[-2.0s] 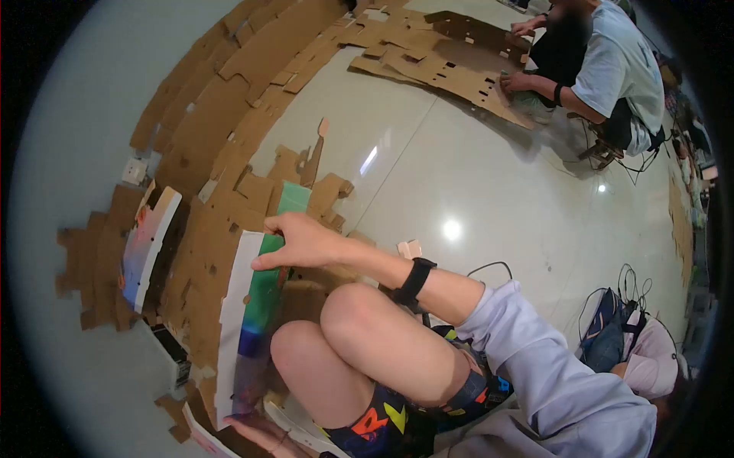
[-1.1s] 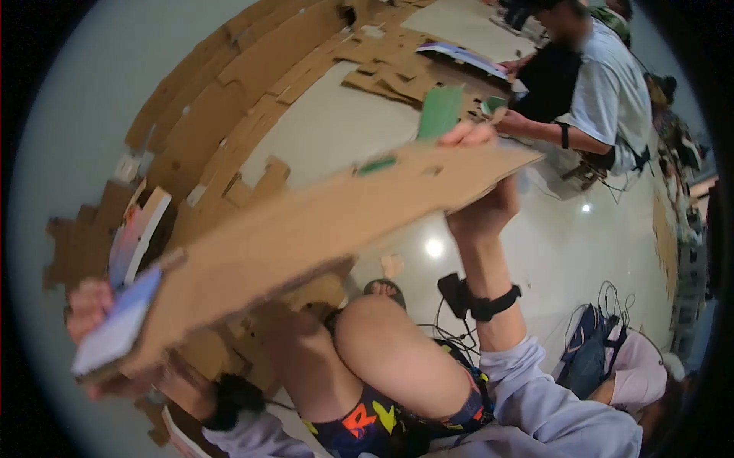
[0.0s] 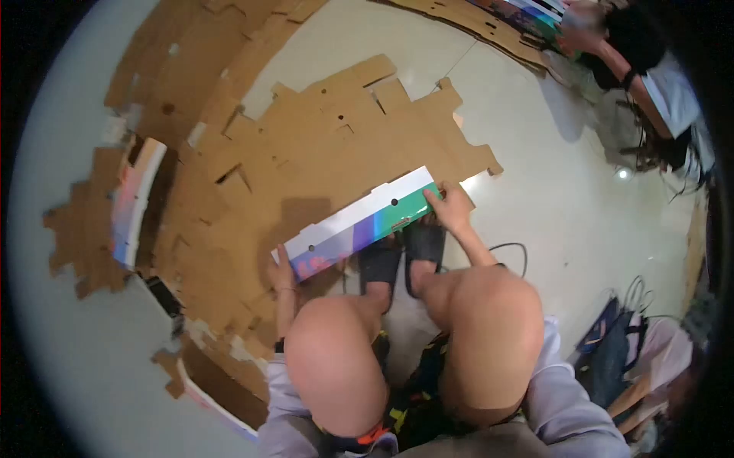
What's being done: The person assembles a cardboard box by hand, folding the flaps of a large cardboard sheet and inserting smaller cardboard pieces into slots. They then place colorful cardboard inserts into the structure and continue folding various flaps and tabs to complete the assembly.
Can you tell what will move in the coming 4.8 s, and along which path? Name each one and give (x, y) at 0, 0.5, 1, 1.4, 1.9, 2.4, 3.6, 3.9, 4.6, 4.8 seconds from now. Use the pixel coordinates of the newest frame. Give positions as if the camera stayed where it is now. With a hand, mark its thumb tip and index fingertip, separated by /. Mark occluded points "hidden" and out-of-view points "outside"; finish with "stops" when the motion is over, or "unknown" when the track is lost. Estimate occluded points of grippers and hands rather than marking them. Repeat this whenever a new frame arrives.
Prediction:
peach-printed cardboard box blank: (350, 172) (338, 177) (327, 150) (327, 158) (351, 179) (360, 171) (361, 171) (362, 164) (359, 161) (364, 152)
left hand: (277, 245)/(282, 249) (281, 224)/(273, 227) (307, 221)/(276, 194) (305, 219)/(286, 190) (323, 245)/(296, 236) (353, 249)/(329, 215) (342, 193)/(325, 189) (353, 204)/(350, 182) (363, 210)/(362, 184) (364, 207)/(362, 180)
right hand: (424, 190)/(433, 186) (399, 214)/(401, 175) (407, 185)/(399, 149) (411, 198)/(404, 162) (432, 224)/(429, 196) (443, 214)/(425, 190) (401, 214)/(387, 177) (405, 204)/(387, 175) (468, 175)/(465, 171) (437, 172)/(457, 164)

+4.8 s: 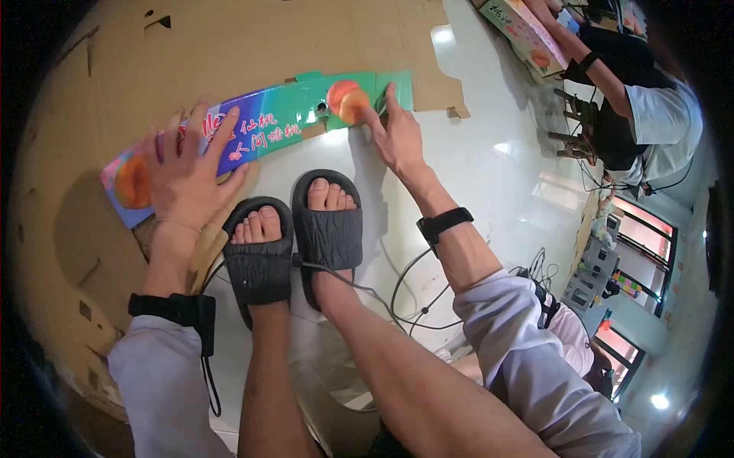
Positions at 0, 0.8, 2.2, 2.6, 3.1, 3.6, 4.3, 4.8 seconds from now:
peach-printed cardboard box blank: (247, 63) (214, 78) (175, 81) (177, 80) (183, 79) (197, 77) (243, 65) (219, 145)
left hand: (235, 163)/(237, 110) (111, 299)/(108, 289) (87, 211)/(43, 180) (72, 184)/(71, 165) (89, 193)/(88, 208) (83, 189)/(81, 197) (146, 201)/(125, 123) (132, 298)/(135, 265)
right hand: (363, 110)/(389, 103) (333, 86)/(379, 85) (339, 82)/(387, 85) (337, 84)/(388, 85) (340, 84)/(386, 86) (343, 83)/(375, 92) (428, 91)/(445, 55) (393, 178)/(399, 172)

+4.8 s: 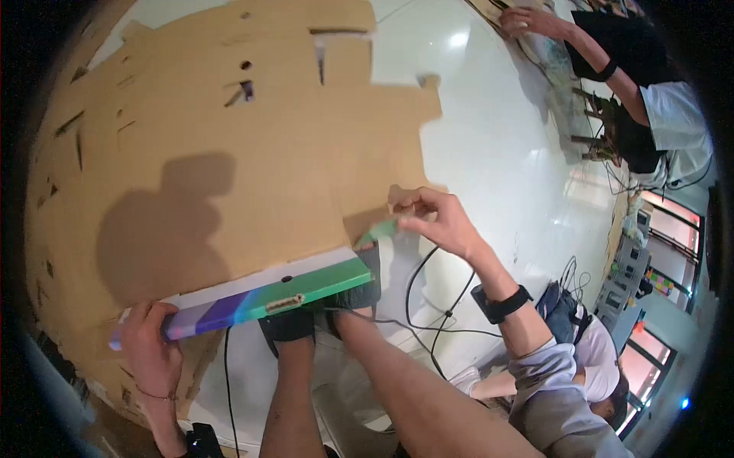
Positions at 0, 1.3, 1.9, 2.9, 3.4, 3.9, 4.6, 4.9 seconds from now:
peach-printed cardboard box blank: (235, 195) (216, 175) (207, 174) (182, 220) (194, 212) (211, 222) (209, 210) (208, 207)
left hand: (167, 338)/(168, 312) (359, 195)/(353, 162) (340, 215)/(301, 195) (93, 317)/(83, 295) (57, 214)/(67, 202) (107, 264)/(88, 247) (36, 219)/(50, 210) (65, 166)/(70, 161)
right hand: (404, 218)/(412, 209) (449, 197)/(423, 196) (391, 201)/(376, 200) (453, 53)/(447, 54) (356, 29)/(354, 33) (355, 97)/(345, 90) (329, 19)/(336, 14) outside

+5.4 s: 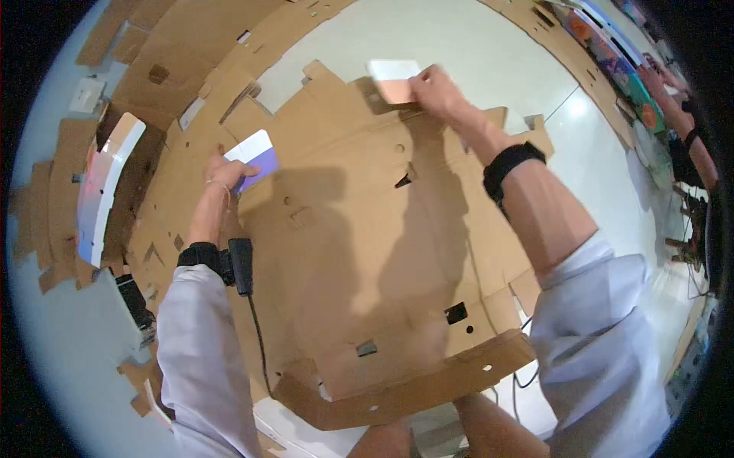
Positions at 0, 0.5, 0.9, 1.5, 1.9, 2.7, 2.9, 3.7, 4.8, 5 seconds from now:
peach-printed cardboard box blank: (367, 252) (386, 272) (390, 273) (404, 298) (400, 298) stops
left hand: (259, 170)/(225, 147) (301, 219)/(293, 189) (309, 207)/(310, 170) (366, 279)/(361, 240) (367, 276)/(363, 240) unknown
right hand: (404, 82)/(414, 71) (439, 178)/(431, 136) (434, 169)/(432, 139) (427, 251)/(431, 210) stops

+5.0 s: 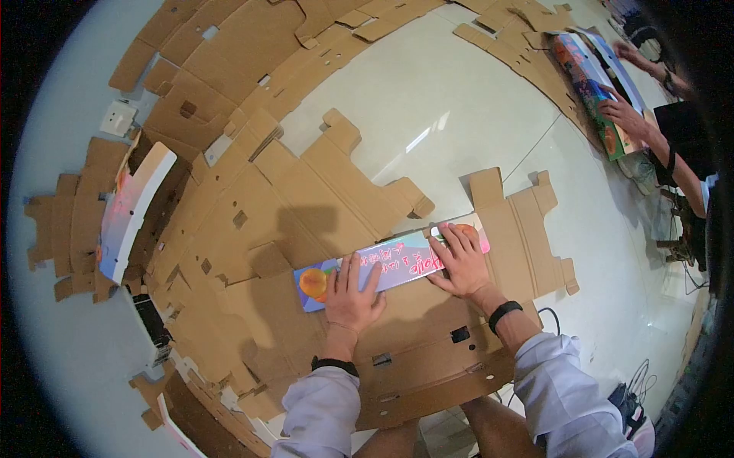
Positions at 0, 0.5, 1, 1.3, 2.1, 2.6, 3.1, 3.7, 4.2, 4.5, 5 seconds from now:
peach-printed cardboard box blank: (407, 311) (410, 313) (410, 314) (411, 314) (446, 306) (528, 291) (497, 272) (567, 250) (565, 237) stops
right hand: (430, 273)/(434, 238) (430, 274)/(435, 239) (430, 273)/(435, 238) (431, 272)/(434, 238) (434, 274)/(440, 238) (537, 215)/(541, 207) (611, 301)/(609, 304) (538, 327)/(560, 304) (516, 297)/(539, 280) stops

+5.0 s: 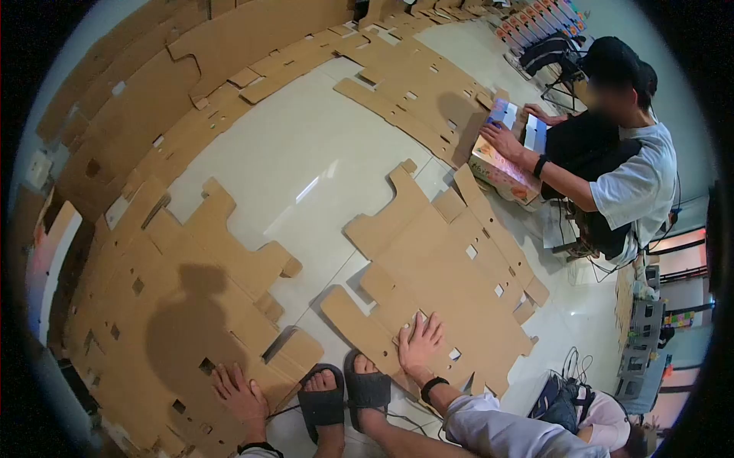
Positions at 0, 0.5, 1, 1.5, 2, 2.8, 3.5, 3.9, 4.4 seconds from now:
peach-printed cardboard box blank: (436, 277) (450, 276) (465, 278) (448, 279) (431, 280) (434, 279) (429, 285) (404, 291) (404, 291)
flat brown cardboard box blank: (189, 321) (189, 321) (200, 322) (199, 324) (193, 315) (197, 316) (191, 320) (187, 330) (186, 337)
left hand: (250, 384)/(232, 366) (255, 382)/(234, 365) (282, 408)/(246, 395) (251, 413)/(229, 397) (253, 385)/(234, 376) (280, 397)/(259, 367) (256, 415)/(238, 398) (261, 425)/(248, 411) outside

